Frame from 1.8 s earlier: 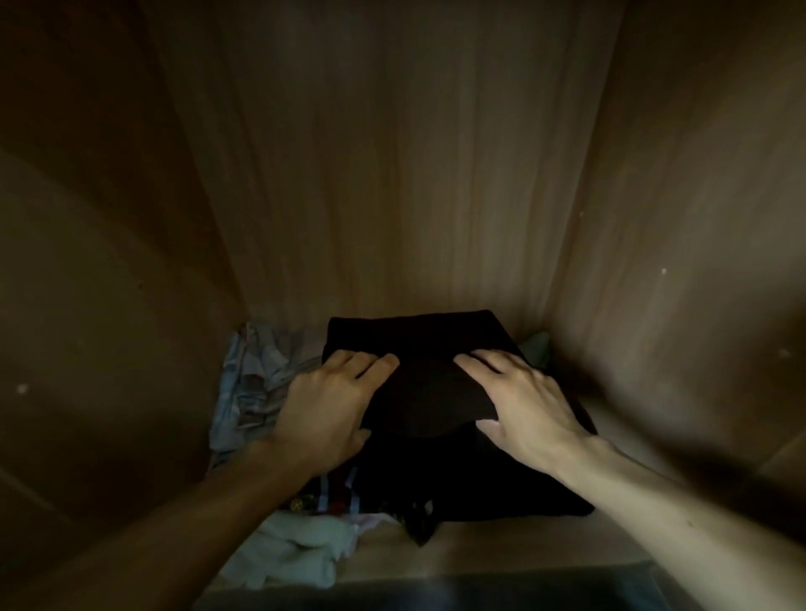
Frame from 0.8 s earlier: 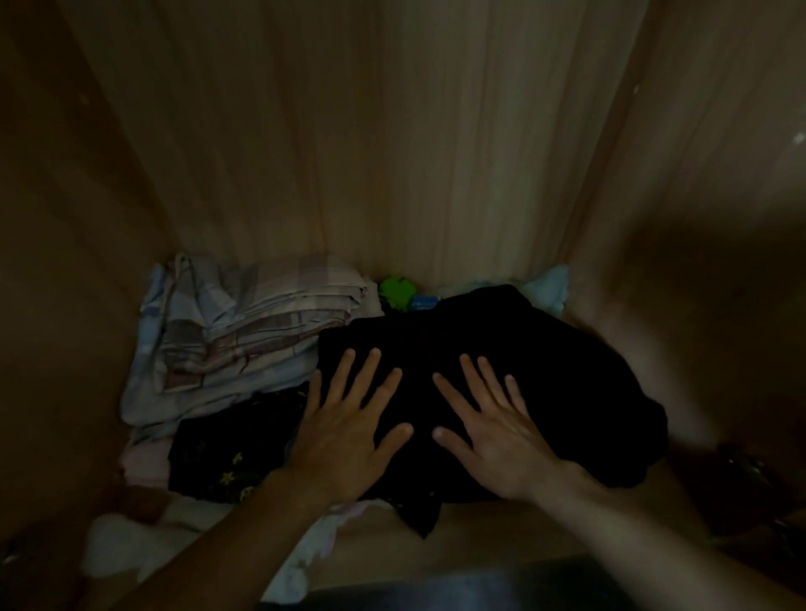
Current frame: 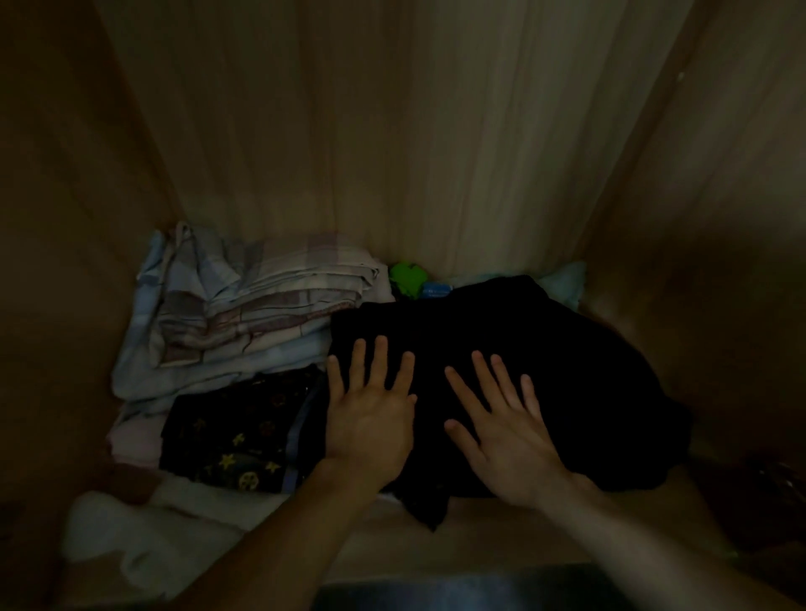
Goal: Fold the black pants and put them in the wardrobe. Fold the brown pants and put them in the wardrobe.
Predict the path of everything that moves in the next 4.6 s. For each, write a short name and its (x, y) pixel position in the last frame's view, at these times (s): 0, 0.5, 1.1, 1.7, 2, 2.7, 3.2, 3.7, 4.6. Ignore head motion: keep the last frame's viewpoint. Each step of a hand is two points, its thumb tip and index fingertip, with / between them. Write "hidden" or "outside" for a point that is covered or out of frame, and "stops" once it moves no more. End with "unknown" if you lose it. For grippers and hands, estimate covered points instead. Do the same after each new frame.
black pants: (428, 384) (459, 363) (459, 363) (459, 363) (459, 363) hidden hidden hidden hidden
left hand: (416, 398)/(404, 365) (434, 416)/(412, 358) unknown
right hand: (450, 418)/(453, 364) (475, 467)/(478, 392) unknown

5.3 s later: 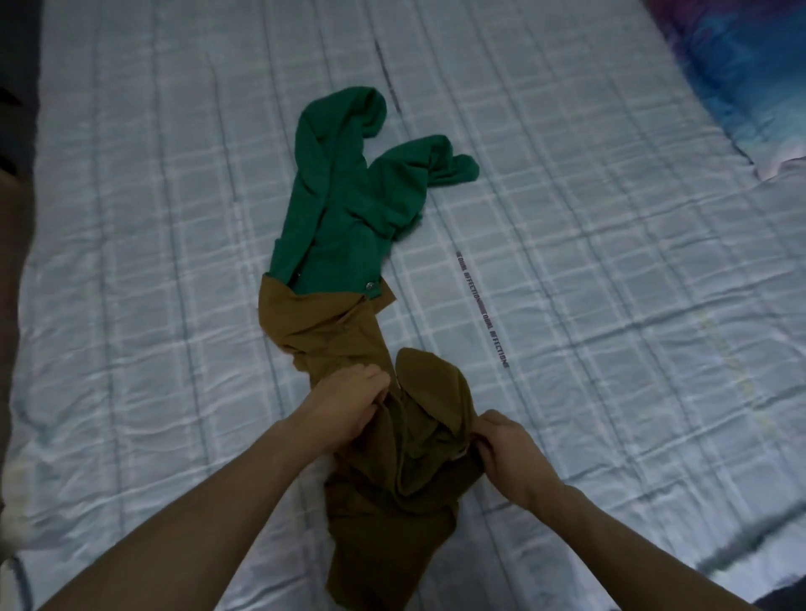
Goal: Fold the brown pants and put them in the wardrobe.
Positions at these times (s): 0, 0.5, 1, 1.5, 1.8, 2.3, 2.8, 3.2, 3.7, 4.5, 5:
brown pants: (397, 447) (394, 432) (532, 565) hidden hidden hidden hidden hidden hidden hidden hidden
left hand: (378, 399)/(378, 402) (261, 293)/(263, 288) unknown
right hand: (480, 439)/(464, 442) (562, 424)/(548, 407) unknown

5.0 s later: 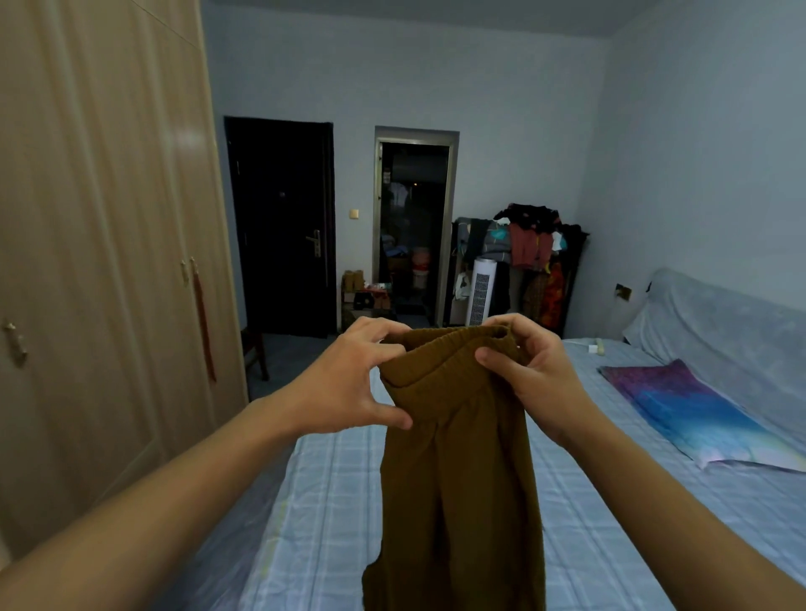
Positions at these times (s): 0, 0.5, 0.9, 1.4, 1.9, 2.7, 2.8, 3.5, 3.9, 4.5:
brown pants: (456, 479) (474, 464) (475, 456) (467, 449) (455, 455) (453, 489) (461, 492) (533, 399) (555, 376) (472, 336)
left hand: (418, 424)/(421, 374) (443, 405)/(436, 323) (435, 388)/(434, 354) (419, 369)/(419, 367) (411, 361)/(413, 357) (417, 377)/(425, 369) (439, 395)/(436, 373) (519, 251)/(518, 233) (533, 242)/(519, 223) (452, 261)/(448, 255)
right hand: (478, 353)/(477, 334) (513, 332)/(505, 319) (519, 331)/(509, 316) (515, 340)/(510, 326) (505, 359)/(504, 344) (499, 352)/(503, 341) (508, 353)/(512, 345) (592, 269)/(596, 252) (601, 251)/(602, 234) (496, 263)/(497, 256)

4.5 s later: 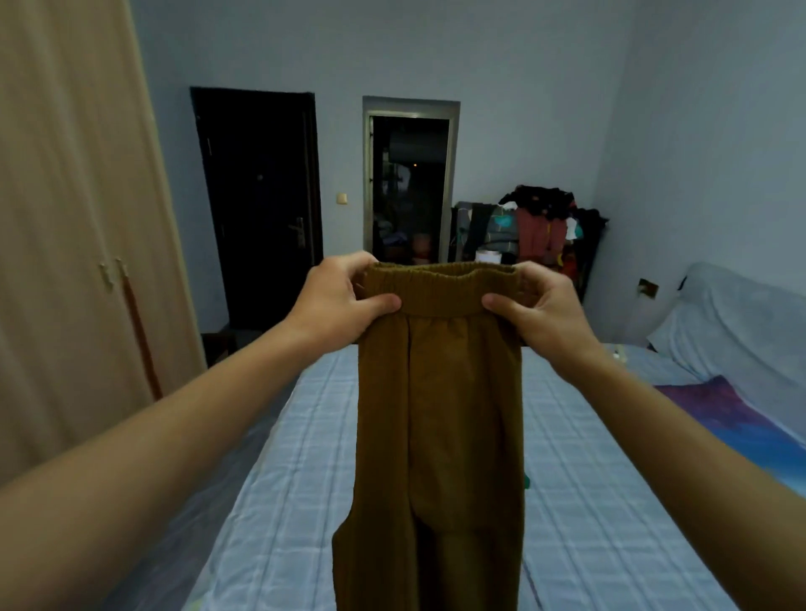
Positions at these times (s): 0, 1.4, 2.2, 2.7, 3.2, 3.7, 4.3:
brown pants: (436, 447) outside outside outside outside outside outside
left hand: (401, 297)/(394, 285) outside outside outside outside outside outside
right hand: (487, 298)/(489, 283) outside outside outside outside outside outside

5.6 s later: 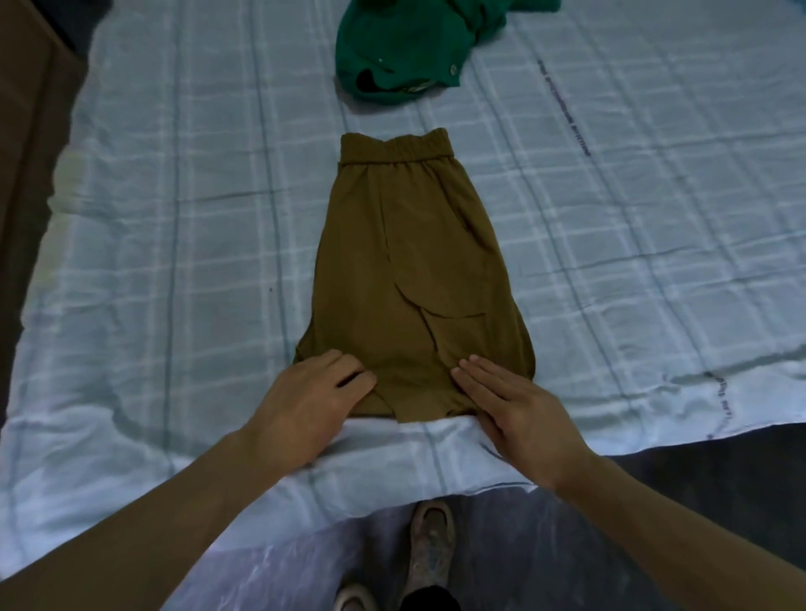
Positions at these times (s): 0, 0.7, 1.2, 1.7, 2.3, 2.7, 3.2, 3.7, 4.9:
brown pants: (411, 290) (413, 194) (401, 193) (396, 203) (393, 195) (393, 196) (394, 195) (393, 185) (398, 197)
left hand: (335, 408)/(366, 380) (345, 164)/(346, 165) (324, 123)/(316, 104) (371, 177)/(362, 144) (349, 196)/(325, 207) (341, 188)/(322, 211) (324, 189)/(314, 203) (308, 175)/(294, 192) (375, 155)/(365, 127)
right hand: (475, 407)/(457, 373) (477, 157)/(475, 165) (453, 113)/(460, 100) (410, 173)/(418, 138) (437, 205)/(448, 197) (436, 205)/(445, 187) (437, 206)/(445, 187) (472, 188)/(478, 197) (402, 151)/(401, 125)

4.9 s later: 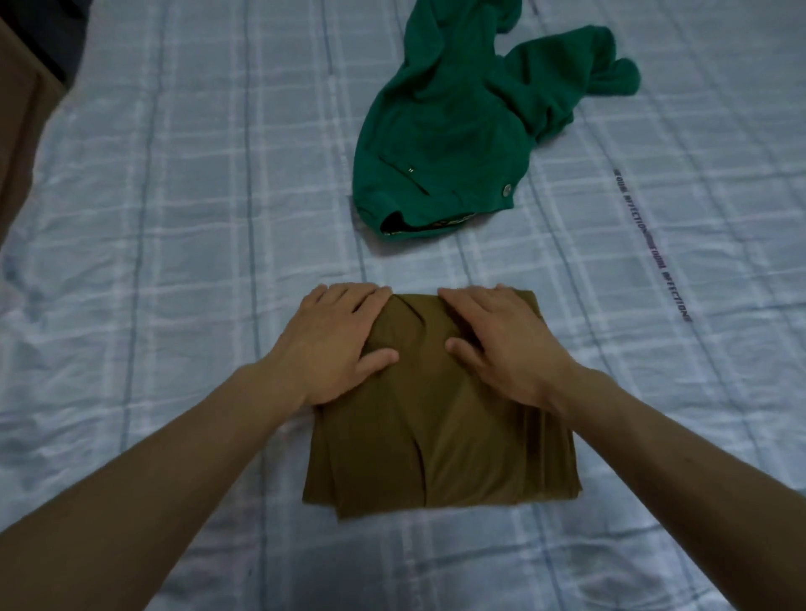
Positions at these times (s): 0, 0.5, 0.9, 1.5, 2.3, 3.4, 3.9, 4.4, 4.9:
brown pants: (435, 403) (438, 413) (452, 440) hidden hidden hidden hidden outside outside
left hand: (405, 347)/(391, 285) (405, 365)/(392, 331) (406, 385)/(412, 357) unknown
right hand: (443, 337)/(441, 288) (458, 371)/(457, 327) (495, 381)/(484, 350) unknown

